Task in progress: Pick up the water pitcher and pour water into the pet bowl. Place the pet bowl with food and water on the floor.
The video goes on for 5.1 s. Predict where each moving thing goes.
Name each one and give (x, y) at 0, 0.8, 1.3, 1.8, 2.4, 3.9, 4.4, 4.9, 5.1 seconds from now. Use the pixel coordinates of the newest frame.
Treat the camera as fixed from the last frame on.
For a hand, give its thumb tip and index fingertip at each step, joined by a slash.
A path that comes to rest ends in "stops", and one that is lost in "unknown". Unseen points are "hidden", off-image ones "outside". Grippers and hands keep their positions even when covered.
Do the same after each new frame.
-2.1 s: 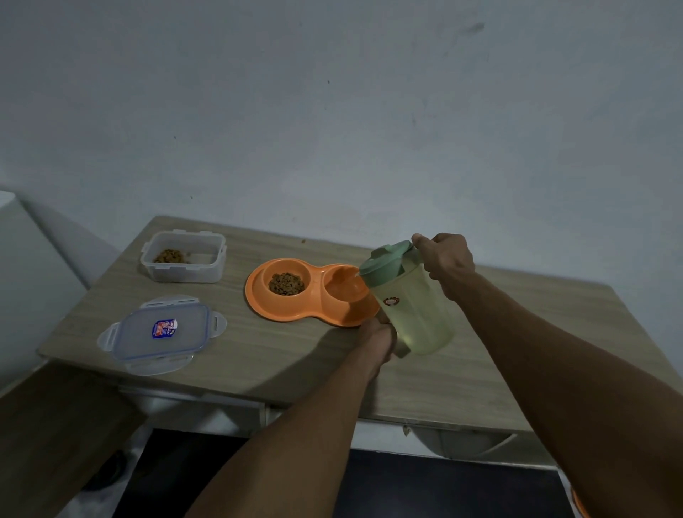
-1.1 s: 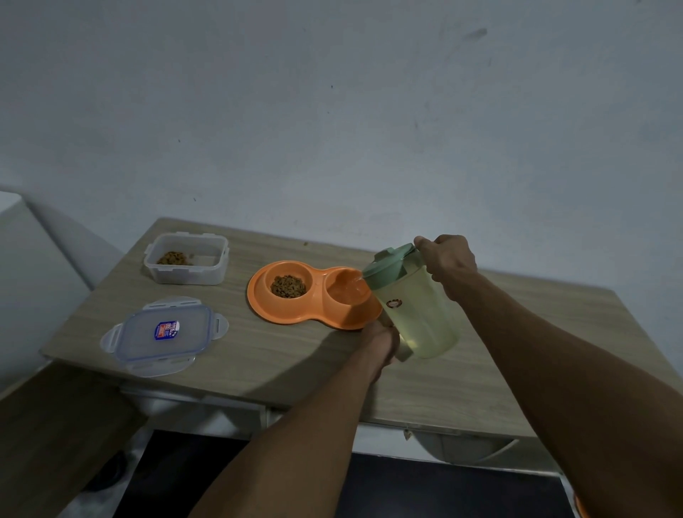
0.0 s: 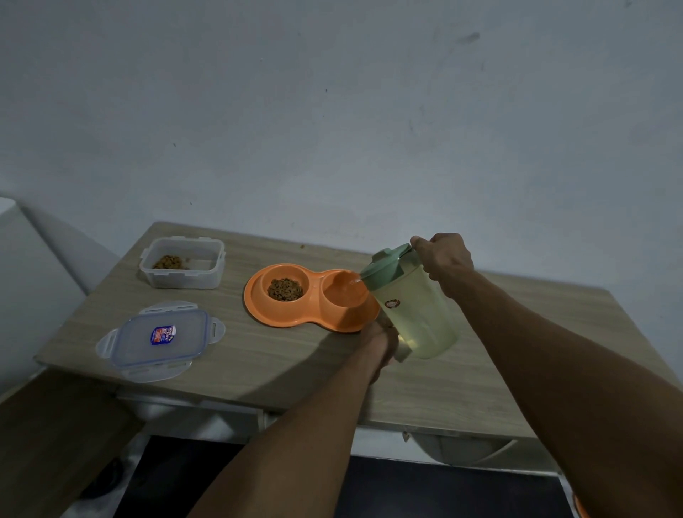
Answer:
translucent water pitcher with green lid: (410, 302) (408, 300) (406, 290) (440, 302) (457, 296) stops
left hand: (391, 332)/(398, 323) (394, 332)/(405, 324) (389, 313)/(396, 308) (413, 312)/(419, 309) (430, 309)/(428, 300) (278, 275)/(274, 265) (266, 276)/(254, 288) (271, 280)/(257, 292) (275, 287)/(258, 300)
right hand: (414, 235)/(420, 255) (417, 234)/(422, 255) (447, 246)/(441, 265) (496, 283)/(484, 293) (510, 290)/(495, 296) (365, 283)/(371, 280) (359, 290)/(374, 289) (370, 294)/(376, 299) (375, 296)/(382, 302)

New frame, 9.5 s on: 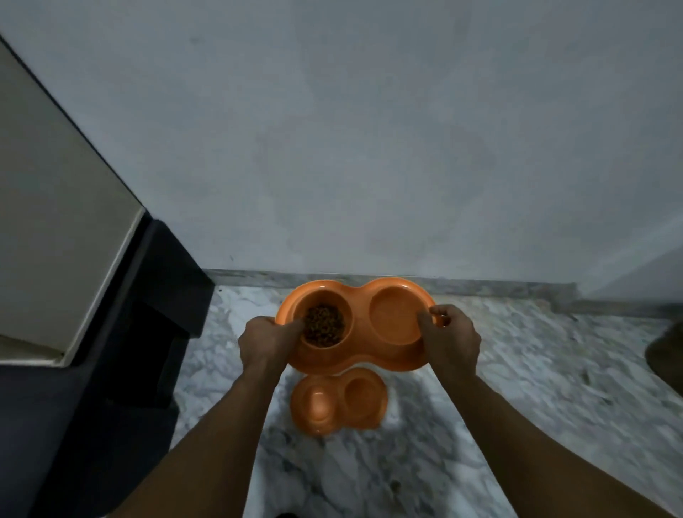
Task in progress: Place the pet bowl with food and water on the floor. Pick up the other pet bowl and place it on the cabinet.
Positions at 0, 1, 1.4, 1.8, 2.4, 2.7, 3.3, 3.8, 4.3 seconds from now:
orange double pet bowl: (357, 325) (334, 333) stops
orange double pet bowl: (339, 402) (339, 402) (339, 402) (339, 402) (339, 404) (338, 386) (316, 380) hidden hidden
left hand: (301, 319)/(293, 337) (306, 333)/(303, 343) (306, 334)/(302, 346) (304, 343)/(286, 351) (303, 405)/(288, 402) (303, 382)/(290, 381) (234, 368)/(216, 374) unknown
right hand: (422, 308)/(429, 308) (366, 323)/(371, 320) (366, 322)/(371, 320) (369, 335)/(376, 337) (372, 400)/(381, 395) (372, 382)/(382, 377) (401, 371)/(407, 342) unknown

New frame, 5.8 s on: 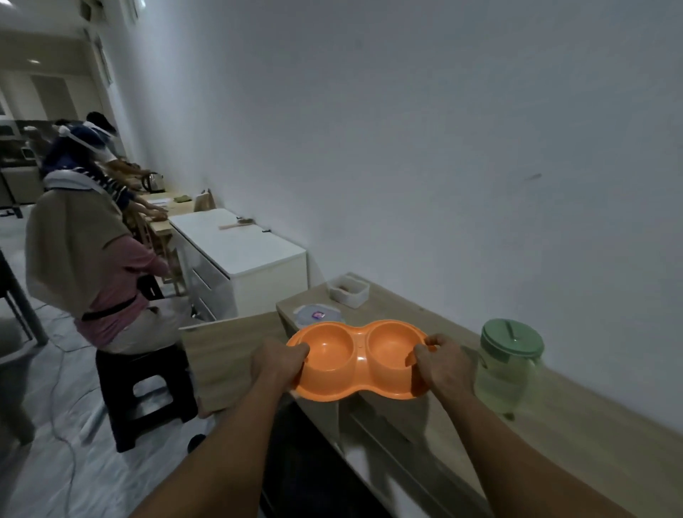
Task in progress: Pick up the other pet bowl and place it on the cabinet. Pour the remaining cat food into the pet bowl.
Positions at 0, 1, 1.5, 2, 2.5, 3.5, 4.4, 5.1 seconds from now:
orange double pet bowl: (360, 360) (398, 342) stops
clear plastic cat food container: (348, 289) (348, 289) (348, 289) (348, 289) (351, 292) (405, 296) (412, 302) (410, 302)
left hand: (305, 346)/(298, 362) (371, 316)/(364, 323) (374, 313)/(366, 318) (331, 279)/(329, 285) (332, 278)/(330, 283) (375, 294)/(382, 294) (366, 336)/(374, 318) (366, 336)/(374, 318)
right hand: (415, 345)/(423, 338) (435, 351)/(447, 360) (440, 348)/(448, 359) (378, 293)/(382, 294) (361, 292)/(363, 299) (404, 283)/(418, 297) (406, 291)/(426, 301) (400, 292)/(426, 296)

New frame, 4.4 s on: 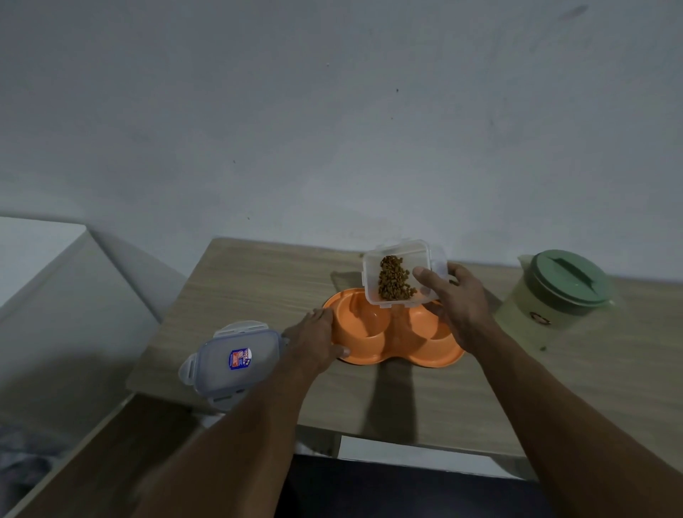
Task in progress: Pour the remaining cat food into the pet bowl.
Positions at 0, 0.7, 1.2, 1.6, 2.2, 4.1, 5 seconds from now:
clear plastic cat food container: (404, 273) (407, 277) (410, 278) (409, 279) (414, 277) (237, 276) (240, 281)
left hand: (350, 350)/(333, 310) (350, 351)/(333, 312) (349, 349)/(335, 312) (350, 350)/(334, 314) (351, 353)/(335, 316) (207, 283)/(215, 284) (178, 262)/(188, 270)
right hand: (415, 270)/(429, 265) (409, 276)/(433, 260) (412, 276)/(437, 260) (411, 278)/(435, 260) (412, 277)/(443, 256) (270, 282)/(259, 285) (311, 266)/(307, 282)

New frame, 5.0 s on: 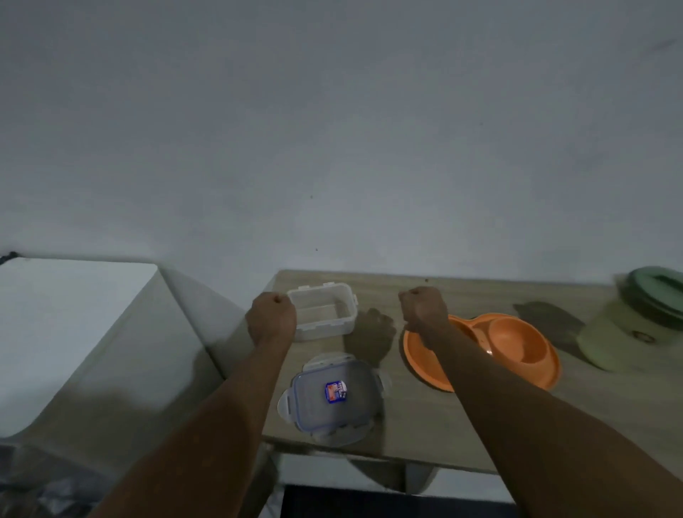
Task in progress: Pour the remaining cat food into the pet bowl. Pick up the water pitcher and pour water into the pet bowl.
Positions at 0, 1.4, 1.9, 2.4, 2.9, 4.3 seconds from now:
translucent water pitcher with green lid: (638, 321) (638, 320) (637, 325) (655, 320) (613, 345) (609, 343)
left hand: (276, 297)/(281, 304) (649, 286)/(656, 297) (646, 291)/(660, 297) (644, 290)/(669, 290) (620, 378)/(632, 366) (609, 372)/(618, 363)
right hand: (400, 294)/(401, 310) outside outside outside outside (682, 282)/(672, 302)

